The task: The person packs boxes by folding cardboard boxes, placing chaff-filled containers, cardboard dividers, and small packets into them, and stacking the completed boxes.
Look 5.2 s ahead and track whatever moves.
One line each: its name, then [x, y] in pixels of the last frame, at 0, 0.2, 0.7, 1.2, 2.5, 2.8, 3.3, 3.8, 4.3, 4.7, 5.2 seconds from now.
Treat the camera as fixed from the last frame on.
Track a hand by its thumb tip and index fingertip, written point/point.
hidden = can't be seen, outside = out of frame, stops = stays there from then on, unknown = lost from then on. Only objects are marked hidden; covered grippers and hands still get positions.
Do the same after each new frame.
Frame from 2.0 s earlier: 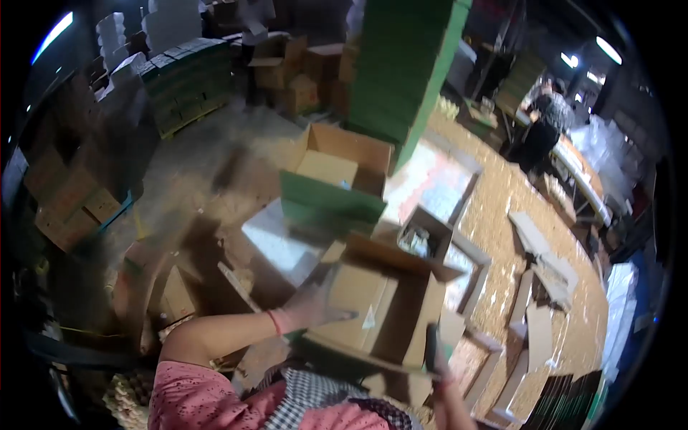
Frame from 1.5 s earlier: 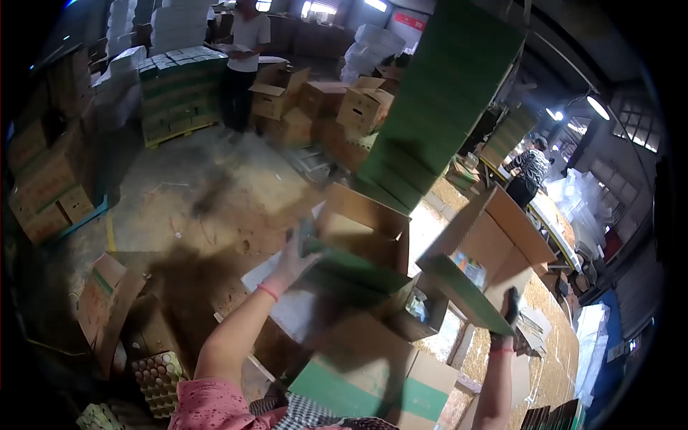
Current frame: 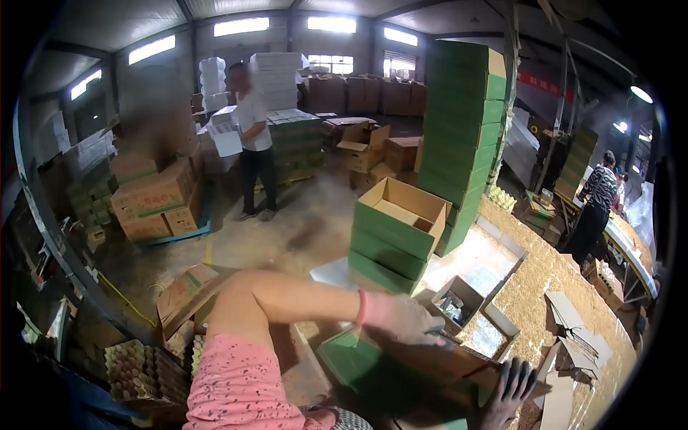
green cardboard box: [419, 371] [462, 357] [442, 340] [465, 340] [391, 355] [412, 345] [422, 357] [426, 344] [416, 341] [419, 344] [424, 341]
chaff-filled foam tray: hidden hidden hidden [522, 328] [519, 369] [524, 343] [461, 335] [439, 348] [429, 347] hidden hidden
cardboard divider sheet: [557, 400] [557, 400] [557, 400] [557, 400] [557, 400] [557, 400] [557, 400] [557, 400] [547, 377] [442, 319] [420, 342]
left hand: [437, 347]/[431, 326] [430, 336]/[434, 319] [454, 412]/[457, 419] [393, 318]/[406, 312] [376, 298]/[389, 281] [389, 294]/[402, 278] [425, 298]/[442, 274] [414, 307]/[417, 292] [392, 304]/[409, 287] [394, 300]/[409, 284] [400, 309]/[418, 294]
right hand: [505, 380]/[525, 362] [504, 413]/[503, 411] [505, 336]/[522, 317] [479, 375]/[479, 357] [513, 380]/[508, 404] [538, 378]/[538, 370] [505, 335]/[515, 326] [505, 338]/[527, 321] [541, 392]/[543, 385] [431, 347]/[416, 333] [467, 291]/[470, 292]

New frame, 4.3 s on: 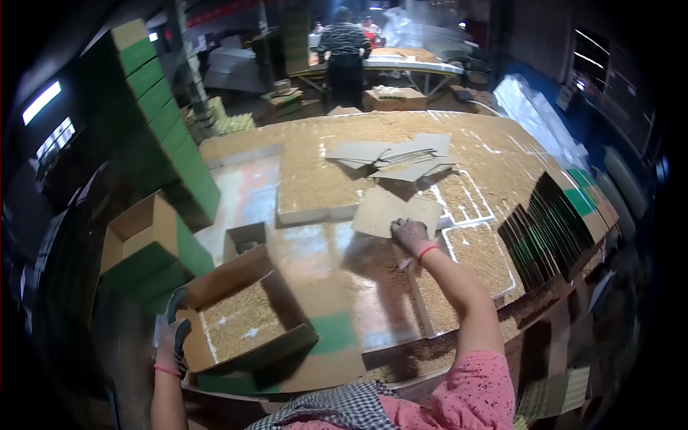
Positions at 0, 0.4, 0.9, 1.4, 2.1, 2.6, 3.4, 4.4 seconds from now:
green cardboard box: [245, 317] [236, 324] [236, 316] [232, 314] [222, 326] [158, 195] [130, 226] [130, 226]
green cardboard box: [317, 344] [317, 344] [317, 344] [317, 344] [317, 344] [317, 344] [237, 335] [269, 348]
cardboard divider sheet: [393, 214] [214, 300] [235, 323] [235, 323] [233, 330] hidden hidden hidden
small printed packet: hidden hidden hidden [206, 246] [246, 329] [228, 172] hidden hidden
left hand: [185, 323]/[181, 296] [179, 322]/[177, 296] [190, 322]/[188, 297] [185, 320]/[182, 290] [222, 347]/[191, 315] [105, 280]/[109, 268] [185, 322]/[184, 314] [222, 320]/[208, 300]
right hand: [402, 230]/[397, 223] [227, 333]/[200, 339] [238, 237]/[243, 233] [219, 243]/[217, 236] [286, 315]/[288, 286] [240, 168]/[244, 159] [186, 249]/[186, 226] [320, 331]/[309, 306]

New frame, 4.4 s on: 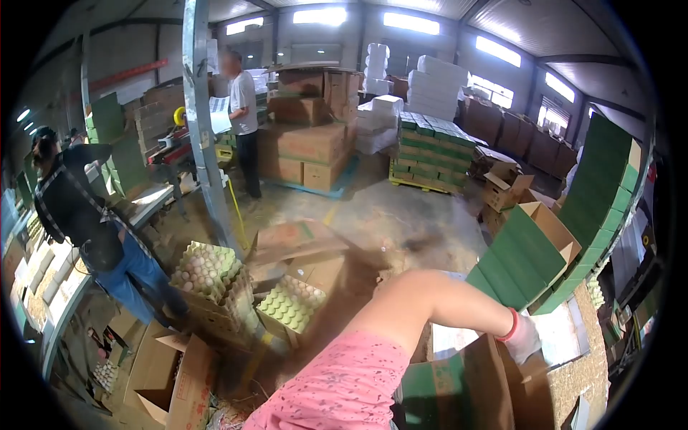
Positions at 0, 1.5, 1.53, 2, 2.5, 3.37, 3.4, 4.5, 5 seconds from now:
green cardboard box: [473, 392] [542, 415] [540, 414] outside [533, 422] [517, 424] [519, 425] [499, 406] [587, 356]
cardboard divider sheet: outside outside outside outside outside outside outside [468, 408] hidden
left hand: [522, 362]/[528, 347] [506, 360]/[519, 354] [507, 360]/[519, 354] [506, 367]/[513, 369] [533, 370]/[548, 373] [520, 363]/[528, 358] [523, 365]/[531, 359] [478, 397]/[498, 361] [537, 286]/[544, 263]
right hand: outside/[548, 420] [485, 401]/[498, 391] outside unknown

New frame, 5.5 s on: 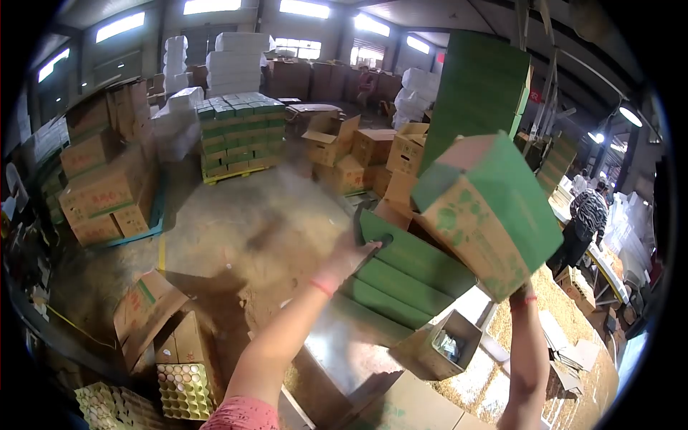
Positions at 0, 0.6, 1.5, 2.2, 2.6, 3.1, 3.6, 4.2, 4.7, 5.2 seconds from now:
green cardboard box: [486, 213] [439, 201] stops
green cardboard box: [414, 408] [414, 408] outside outside outside outside outside outside outside outside
left hand: [379, 240]/[365, 203] [358, 230]/[334, 217] outside/[499, 408] outside outside/[499, 410] [443, 422]/[465, 400] [458, 418]/[461, 411] [478, 407]/[494, 396] [476, 421]/[494, 405] [456, 406]/[463, 387]
right hand: [503, 244]/[495, 233] [506, 262]/[501, 253] outside/[576, 420] [566, 403]/[583, 389] outside/[529, 423] outside outside unknown

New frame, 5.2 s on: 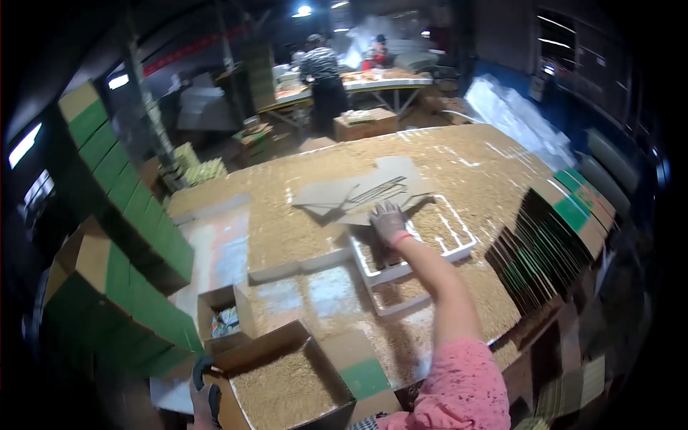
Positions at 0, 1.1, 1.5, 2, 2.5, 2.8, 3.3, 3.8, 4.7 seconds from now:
green cardboard box: [279, 387] [228, 400] [226, 393] [231, 407] [233, 394] [168, 258] [70, 243] stops
green cardboard box: [360, 374] [360, 374] [360, 374] [360, 374] [360, 374] [360, 374] [360, 374] [360, 374] [260, 379]
cardboard divider sheet: [376, 210] [248, 404] [248, 404] [248, 404] [238, 402] hidden hidden hidden hidden
small printed packet: hidden hidden [180, 304] [209, 399] [222, 393] [150, 252] [58, 212] hidden hidden
left hand: [212, 385]/[210, 364] [188, 385]/[181, 359] [188, 379]/[189, 359] [171, 394]/[175, 373] [230, 405]/[204, 374] [91, 351]/[72, 329] [71, 320]/[53, 309] [195, 368]/[193, 368] [194, 381]/[190, 361]
right hand: [373, 220]/[371, 211] [176, 326]/[182, 322] [188, 303]/[179, 292] [317, 343]/[309, 341] [264, 407]/[271, 375] [226, 306]/[232, 248] [106, 217]/[111, 227] [324, 339]/[337, 318] [309, 428]/[308, 424]

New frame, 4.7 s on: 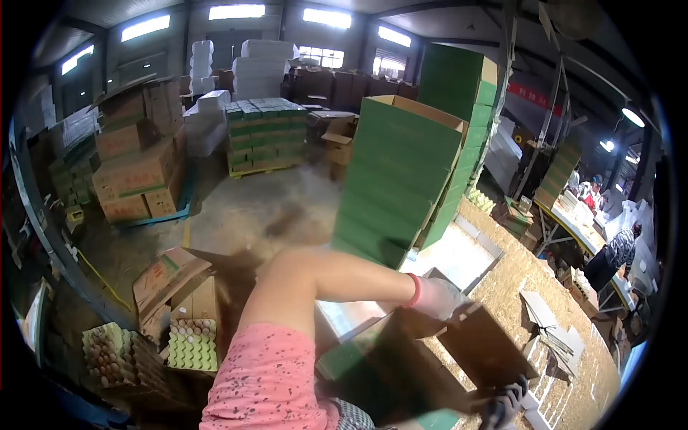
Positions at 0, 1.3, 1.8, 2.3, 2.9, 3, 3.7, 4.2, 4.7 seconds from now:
green cardboard box: [441, 355] [422, 382] [389, 374] [429, 379] [428, 380] [431, 374] [409, 367] [430, 364] [436, 360]
chaff-filled foam tray: hidden outside outside outside [459, 363] [444, 365] [465, 353] [428, 356] hidden
cardboard divider sheet: hidden hidden hidden hidden hidden hidden [551, 362] [554, 340] [425, 354]
left hand: [451, 315]/[456, 302] [428, 342]/[444, 327] [415, 334]/[420, 331] [430, 337]/[443, 328] [449, 332]/[463, 324] [448, 326]/[463, 319] [435, 321]/[436, 308] [420, 317]/[439, 309] [432, 307]/[445, 292]
right hand: [489, 403]/[489, 400] [407, 375]/[408, 367] outside outside [479, 388]/[470, 391] [452, 401]/[452, 400] [544, 372]/[545, 370] [565, 364]/[568, 358] [431, 405]/[425, 392]

